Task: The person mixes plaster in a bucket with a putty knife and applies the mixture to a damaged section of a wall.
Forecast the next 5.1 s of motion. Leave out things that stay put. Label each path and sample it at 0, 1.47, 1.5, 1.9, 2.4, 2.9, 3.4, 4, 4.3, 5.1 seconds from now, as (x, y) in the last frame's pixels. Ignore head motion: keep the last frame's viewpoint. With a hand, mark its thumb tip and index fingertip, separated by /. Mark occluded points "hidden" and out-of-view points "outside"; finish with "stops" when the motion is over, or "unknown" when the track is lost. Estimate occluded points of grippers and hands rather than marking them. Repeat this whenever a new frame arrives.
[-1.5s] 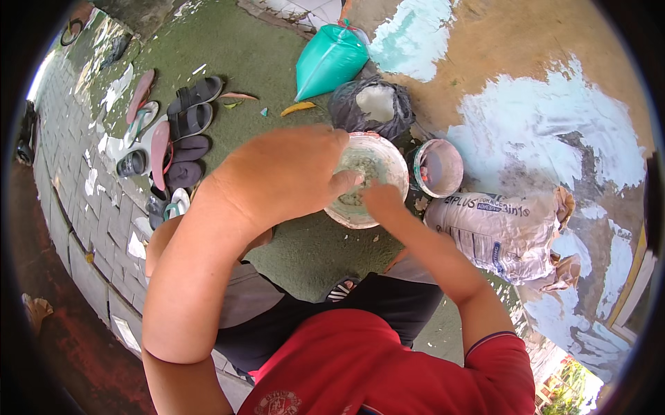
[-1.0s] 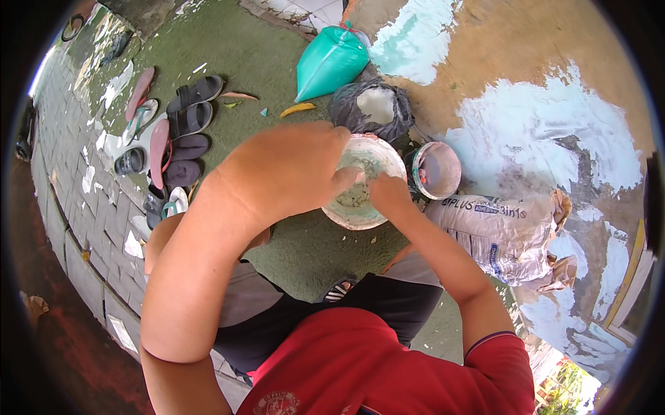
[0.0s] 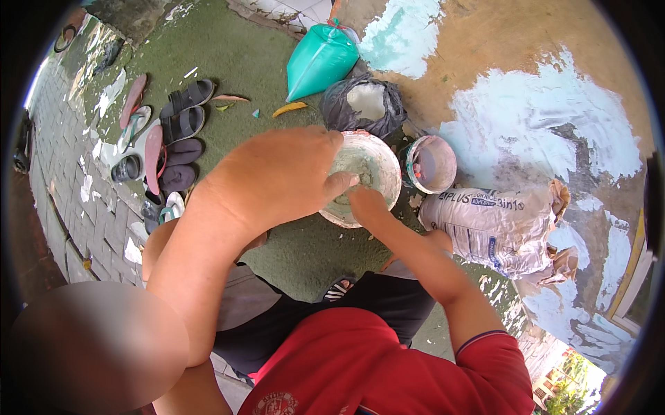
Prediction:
large white mixing bucket: (355, 179) (360, 186) (360, 186) (367, 192) (368, 198) (379, 201) (370, 192) (370, 191) (376, 195) (377, 195)
putty knife: (363, 182) (364, 202) (362, 202) (359, 205) (355, 199) (369, 205) (365, 192) (348, 190) (368, 186) (356, 193)
left hand: (345, 179)/(329, 149) (323, 159)/(315, 173) (324, 160)/(316, 174) (333, 170)/(323, 171) (337, 173)/(325, 169) (361, 169)/(351, 164) (347, 157)/(338, 154) (347, 155)/(339, 152) (360, 163)/(347, 160) (363, 161)/(350, 158)
right hand: (354, 197)/(355, 197) (365, 203)/(366, 206) (363, 205)/(363, 209) (365, 212)/(362, 205) (359, 206)/(356, 201) (375, 212)/(370, 209) (371, 201)/(369, 197) (350, 200)/(350, 199) (374, 196)/(373, 198) (361, 206)/(359, 207)

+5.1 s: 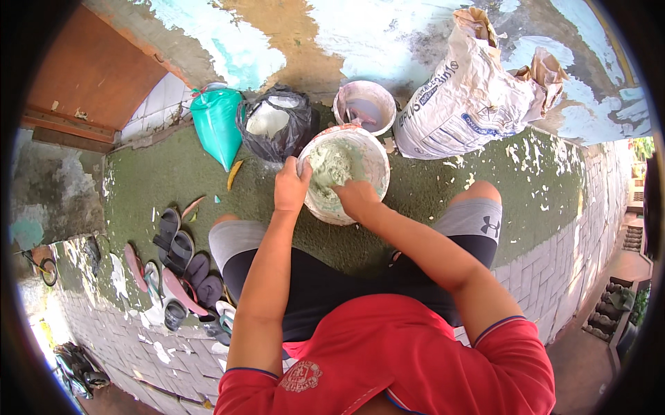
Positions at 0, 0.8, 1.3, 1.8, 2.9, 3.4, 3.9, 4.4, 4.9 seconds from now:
putty knife: (331, 187) (338, 177) (343, 171) (357, 182) (344, 195) (356, 177) (361, 173) (348, 209) (349, 186)
left hand: (308, 161)/(297, 169) (309, 164)/(302, 159) (308, 164)/(300, 162) (314, 166)/(307, 162) (321, 172)/(312, 164) (315, 166)/(307, 162) (311, 162)/(303, 159) (315, 166)/(307, 163) (310, 164)/(302, 160)
right hand: (343, 193)/(345, 194) (342, 170)/(345, 170) (357, 178)/(350, 176) (366, 187)/(363, 182) (351, 193)/(351, 195) (358, 178)/(355, 171) (374, 182)/(371, 177) (353, 216)/(354, 221) (356, 182)/(354, 189)

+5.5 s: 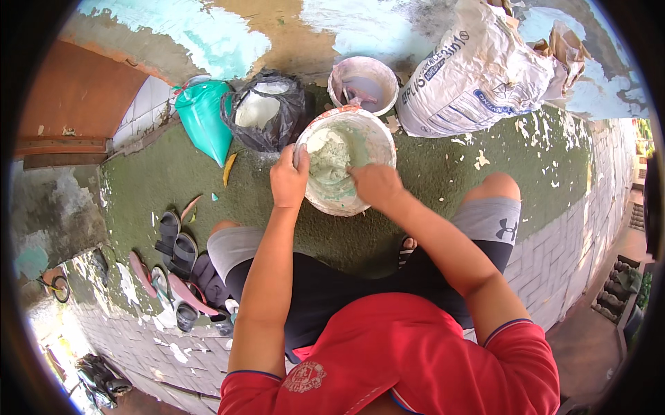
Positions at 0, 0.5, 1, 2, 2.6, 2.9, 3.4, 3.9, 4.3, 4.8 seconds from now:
putty knife: (347, 171) (341, 168) (341, 155) (335, 174) (357, 153) (351, 170) (349, 180) (348, 157) (346, 157) (341, 156)
right hand: (359, 180)/(354, 174) (358, 176)/(358, 177) (347, 156)/(346, 158) (346, 176)/(342, 174) (363, 158)/(362, 154) (357, 174)/(357, 171) (353, 180)/(354, 190) (354, 155)/(356, 156) (356, 170)/(352, 160) (349, 164)/(344, 153)

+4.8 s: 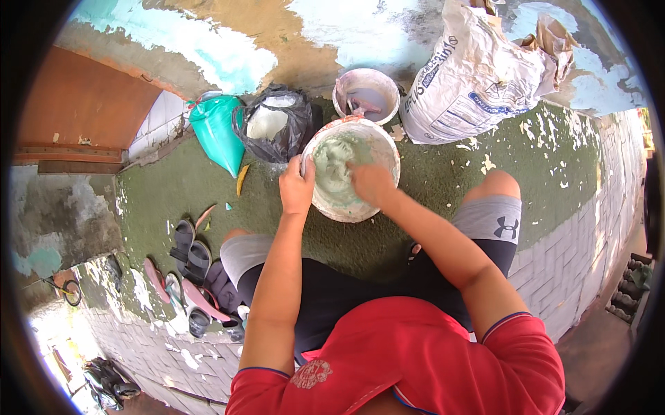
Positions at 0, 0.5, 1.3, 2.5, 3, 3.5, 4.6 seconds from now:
putty knife: (347, 166) (337, 170) (355, 163) (362, 143) (364, 190) (354, 190) (344, 200)
right hand: (355, 174)/(349, 164) (344, 177)/(343, 173) (367, 168)/(366, 167) (385, 160)/(370, 141) (369, 193)/(373, 197) (368, 200)/(362, 192) (348, 197)/(341, 198)

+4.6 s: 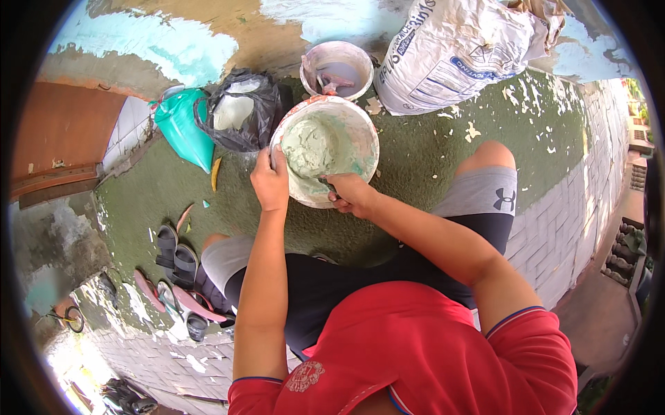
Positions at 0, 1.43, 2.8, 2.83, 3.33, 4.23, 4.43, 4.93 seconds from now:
putty knife: (324, 182) (322, 178) (319, 171) (321, 169) (299, 171) (310, 167) (314, 154) (314, 165)
right hand: (328, 178)/(320, 180) (321, 181)/(325, 190) (331, 180)/(330, 174) (333, 180)/(332, 174) (316, 177)/(312, 172) (323, 177)/(324, 176) (325, 160)/(326, 155) (334, 173)/(330, 168)

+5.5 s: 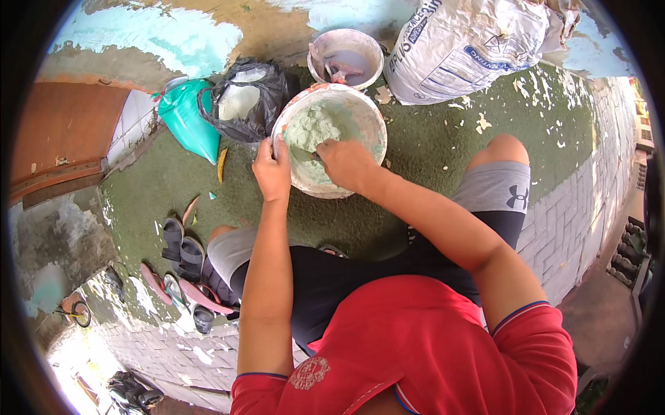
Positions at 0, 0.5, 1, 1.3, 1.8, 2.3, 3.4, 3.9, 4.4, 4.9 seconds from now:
putty knife: (309, 155) (323, 150) (296, 166) (325, 153) (307, 147) (304, 150) (312, 142) (315, 167) (328, 166) (342, 160)
right hand: (329, 161)/(324, 156) (330, 152)/(333, 152) (309, 184)/(309, 182) (334, 157)/(336, 160) (318, 154)/(317, 153) (330, 173)/(320, 150) (320, 147)/(317, 143) (332, 175)/(324, 165) (336, 174)/(333, 167) (366, 179)/(354, 165)

